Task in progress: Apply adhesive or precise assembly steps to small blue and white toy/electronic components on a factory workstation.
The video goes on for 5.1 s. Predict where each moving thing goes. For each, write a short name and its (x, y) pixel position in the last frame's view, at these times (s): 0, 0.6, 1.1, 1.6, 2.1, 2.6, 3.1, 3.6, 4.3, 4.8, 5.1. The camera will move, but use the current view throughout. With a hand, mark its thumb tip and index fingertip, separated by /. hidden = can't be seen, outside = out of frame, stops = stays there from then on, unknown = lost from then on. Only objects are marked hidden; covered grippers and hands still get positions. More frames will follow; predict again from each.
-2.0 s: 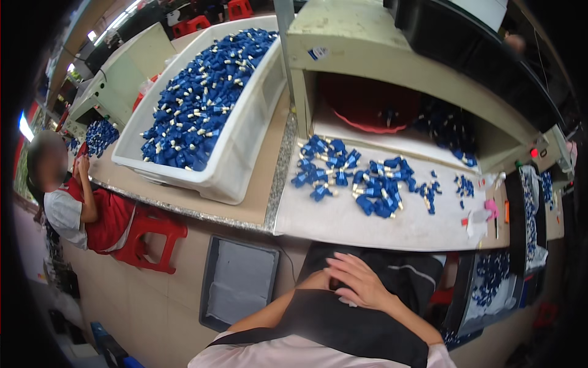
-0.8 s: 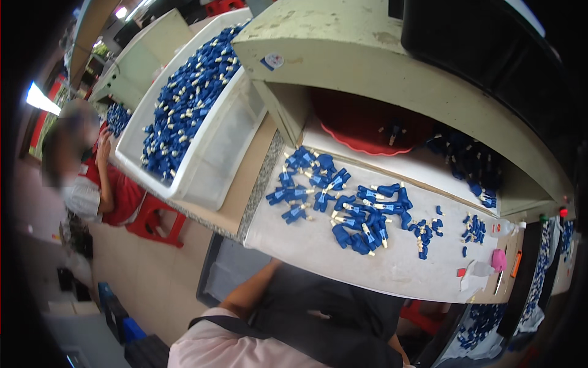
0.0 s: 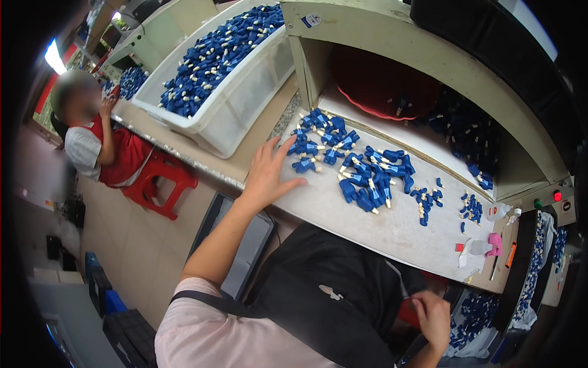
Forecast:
bunch of blue toy figures: (321, 139) (318, 140) (317, 140) (313, 135) (378, 79) (361, 106) stops
blue toy figure with cream peg: (348, 190) (348, 190) (348, 190) (348, 190) (348, 190) (348, 190) (348, 190) (348, 190) (336, 195) (351, 225) (365, 218)
translucent needle-tip glue bottle: (479, 247) (479, 247) (479, 247) (479, 247) (479, 247) (479, 247) (479, 247) (479, 247) (479, 247) (483, 249) (438, 249)
left hand: (300, 180)/(293, 139) (314, 177)/(313, 138) (319, 167)/(316, 139) (315, 155)/(311, 134) (372, 90)/(367, 63) (332, 140)/(334, 119) (331, 127)/(330, 118) (343, 98)/(342, 95) (335, 205)/(334, 186) (356, 240)/(359, 219) (369, 230)/(373, 215)
right hand: (416, 300)/(419, 297) (349, 152)/(336, 120) (337, 169)/(319, 126) (324, 157)/(320, 125) (385, 91)/(387, 67) (404, 151)/(405, 132) (402, 128)/(403, 118) (452, 246)/(453, 237) (477, 263)/(494, 263) (479, 257)/(489, 253) (431, 261)/(447, 252)

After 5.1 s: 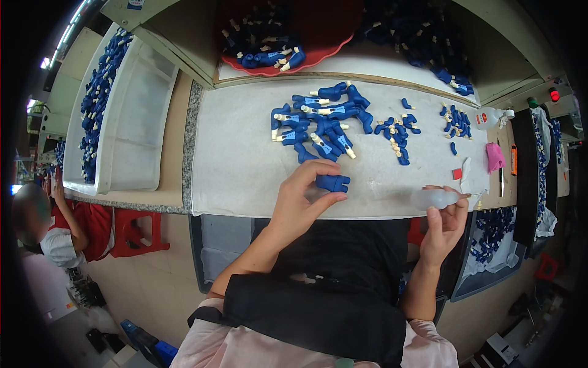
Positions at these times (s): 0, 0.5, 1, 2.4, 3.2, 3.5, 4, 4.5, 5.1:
translucent needle-tip glue bottle: (435, 199) (410, 203) (411, 201) (405, 204) (409, 204) (416, 205) (408, 205) stops
left hand: (341, 198)/(339, 178) (327, 207)/(337, 180) outside/(231, 349) (266, 343)/(199, 326) outside outside outside outside outside
right hand: (431, 209)/(446, 191) (405, 212)/(421, 192) (412, 211)/(429, 190) (401, 215)/(418, 192) (408, 212)/(424, 191) (414, 214)/(432, 194) stops

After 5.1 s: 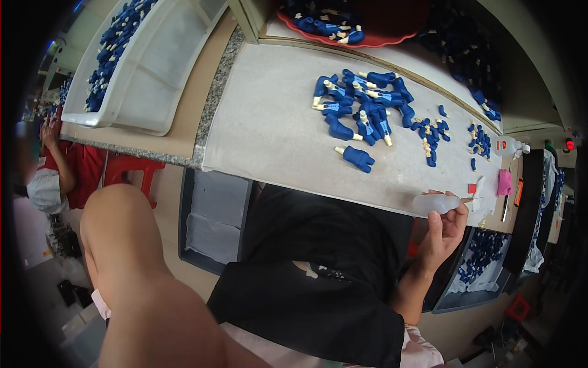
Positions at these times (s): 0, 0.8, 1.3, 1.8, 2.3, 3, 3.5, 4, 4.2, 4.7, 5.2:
blue toy figure with cream peg: (357, 158) (357, 158) (357, 158) (357, 158) (357, 158) (357, 158) (357, 162) (390, 189) (380, 185) (394, 196) (387, 200)
translucent needle-tip glue bottle: (435, 203) (435, 203) (443, 205) (442, 208) (437, 208) (438, 209) (426, 206) (415, 208) (407, 207) (429, 212) (434, 219)
left hand: outside outside (452, 298)/(461, 261) (448, 272)/(447, 246) (439, 306)/(435, 298) (168, 271)/(186, 214) (341, 180)/(346, 152) (388, 202)/(390, 180) (380, 173)/(384, 166) (390, 195)/(398, 179) (383, 194)/(396, 179)
right hand: (430, 215)/(447, 196) (430, 213)/(446, 195) (442, 215)/(456, 196) (440, 217)/(455, 198) (437, 218)/(451, 199) (434, 219)/(451, 202) (421, 216)/(438, 198) (413, 219)/(425, 196) (407, 217)/(415, 195) (431, 220)/(433, 195) (432, 227)/(438, 204)

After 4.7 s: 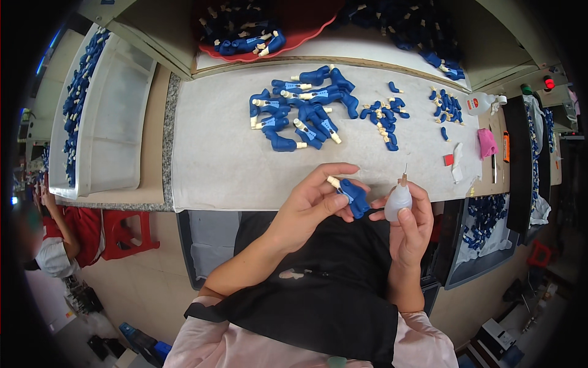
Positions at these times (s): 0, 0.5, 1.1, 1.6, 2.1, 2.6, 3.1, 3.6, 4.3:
blue toy figure with cream peg: (353, 196) (344, 202) (346, 208) (341, 198) (338, 198) (333, 203) (346, 207) stops
translucent needle-tip glue bottle: (399, 201) (406, 207) (442, 210) (435, 208) (433, 208) (434, 211) (434, 226) (415, 245) (409, 241)
left hand: (347, 196)/(354, 176) (337, 198)/(352, 178) (340, 205)/(354, 180) (334, 192)/(350, 170) (339, 204)/(346, 165) (332, 197)/(347, 175) (333, 205)/(350, 186) (331, 200)/(348, 189) (332, 199)/(346, 192)
right hand: (402, 210)/(400, 182) (404, 217)/(408, 190) (448, 222)/(453, 193) (442, 218)/(444, 190) (442, 219)/(442, 191) (436, 223)/(444, 193) (431, 239)/(447, 208) (395, 267)/(433, 233) (381, 257)/(427, 230)

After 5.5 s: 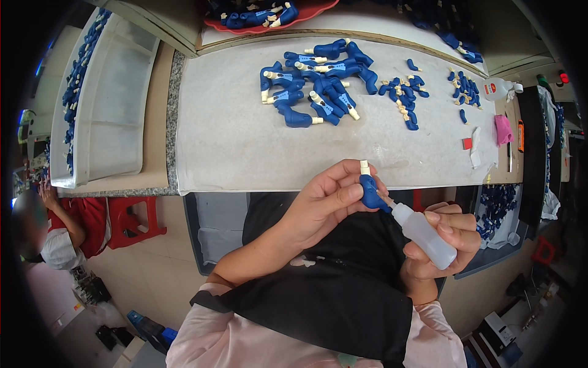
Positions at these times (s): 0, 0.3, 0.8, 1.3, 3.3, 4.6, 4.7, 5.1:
right hand: (388, 255)/(443, 231) (386, 254)/(440, 229) (385, 258)/(439, 234) (394, 266)/(439, 231) (390, 267)/(438, 234) (391, 267)/(438, 232) (387, 261)/(438, 233) (387, 250)/(441, 226)

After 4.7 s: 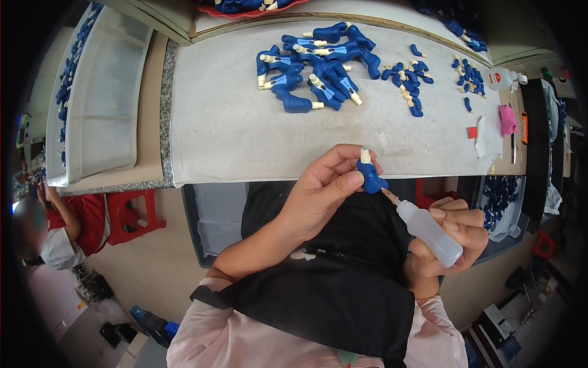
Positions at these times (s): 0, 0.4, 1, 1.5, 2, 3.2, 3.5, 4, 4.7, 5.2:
blue toy figure with cream peg: (370, 177) (370, 178) (367, 174) (354, 169) (369, 172) (371, 186) (369, 193) (376, 194) (368, 185) (379, 187)
translucent needle-tip glue bottle: (430, 234) (432, 228) (473, 165) (427, 120) (445, 184) (415, 212) (411, 222) (415, 223) (450, 209) (438, 225)
small blue toy arm: (416, 112) (416, 112) (416, 112) (417, 111) (407, 168) (378, 184) (376, 192) (383, 192) (355, 191) (370, 195)
left hand: (358, 177)/(369, 155) (359, 174)/(371, 157) (349, 166)/(368, 149) (337, 164)/(355, 146) (354, 169)/(370, 152) (362, 185)/(373, 166) (365, 191)/(374, 174) (370, 192)/(382, 175) (343, 176)/(367, 155) (359, 181)/(376, 162)
right hand: (394, 254)/(447, 225) (393, 242)/(451, 218) (458, 167)/(480, 162) (415, 117)/(429, 109) (408, 177)/(415, 167) (384, 190)/(388, 178) (387, 196)/(388, 188) (392, 198)/(394, 193) (426, 204)/(458, 186) (401, 225)/(434, 201)

